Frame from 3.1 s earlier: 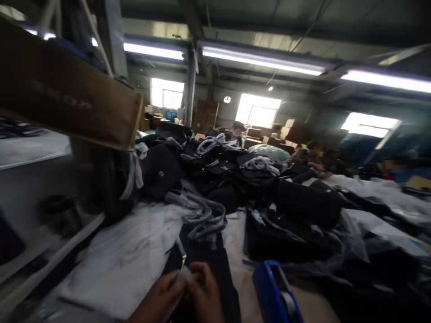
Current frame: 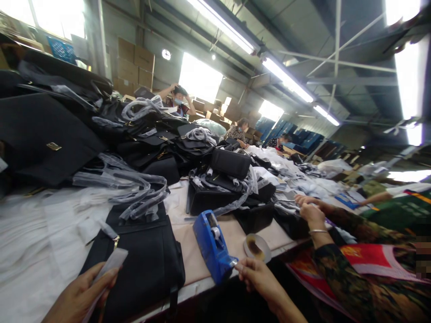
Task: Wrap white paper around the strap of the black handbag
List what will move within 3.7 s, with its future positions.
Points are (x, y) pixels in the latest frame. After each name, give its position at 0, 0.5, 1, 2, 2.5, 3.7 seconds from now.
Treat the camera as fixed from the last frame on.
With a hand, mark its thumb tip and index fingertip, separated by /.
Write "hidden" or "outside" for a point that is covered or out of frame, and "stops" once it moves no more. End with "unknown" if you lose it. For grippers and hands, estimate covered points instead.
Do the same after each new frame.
white wrapping paper: hidden (99, 278) (95, 287) (77, 294) (82, 292) (84, 292)

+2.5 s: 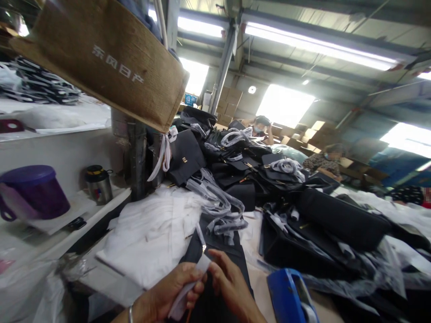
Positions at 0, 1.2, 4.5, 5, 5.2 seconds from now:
left hand: (204, 271)/(206, 282) (197, 278)/(203, 292) (198, 286)/(194, 294) (194, 289)/(194, 291) (192, 290)/(194, 292)
right hand: (213, 263)/(208, 254) (194, 282)/(196, 284) unknown

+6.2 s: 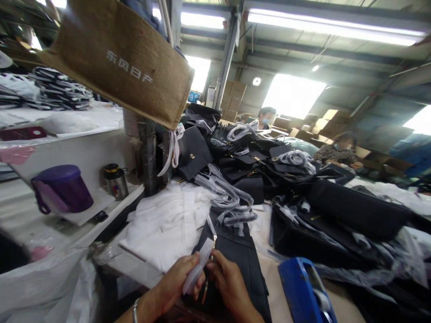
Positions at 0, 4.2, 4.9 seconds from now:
black handbag with gold zipper: (232, 267) hidden (225, 273)
white wrapping paper: hidden (156, 248) (232, 272)
left hand: (200, 251)/(209, 268) (141, 273)/(137, 274) (233, 272)/(234, 268)

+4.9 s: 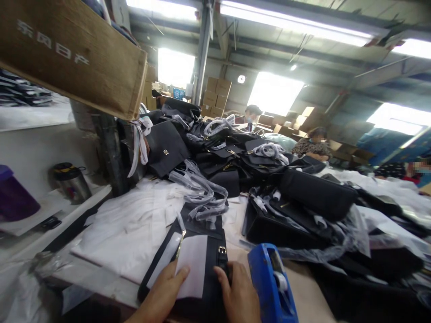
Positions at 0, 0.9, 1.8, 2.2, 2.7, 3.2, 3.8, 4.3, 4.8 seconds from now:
black handbag with gold zipper: (189, 267) (192, 263) (196, 258) (197, 261) (197, 261) (197, 262) (197, 260) (196, 262) (194, 265)
white wrapping paper: (191, 266) (222, 273) (230, 273) (233, 277) (236, 281) (235, 281) (236, 284) (239, 287) (239, 288)
left hand: (190, 265)/(196, 262) (229, 286)/(240, 269) (236, 272)/(243, 273) (239, 275)/(245, 272) (241, 279)/(246, 273) (241, 272)/(249, 279) (244, 280)/(248, 295) (242, 281)/(251, 286) (243, 280)/(248, 276)
right hand: (224, 268)/(227, 269) (233, 270)/(232, 263) (239, 255)/(239, 253) (242, 258)/(243, 252) (245, 262)/(242, 258) (247, 263)/(245, 261) (249, 269)/(245, 262) stops

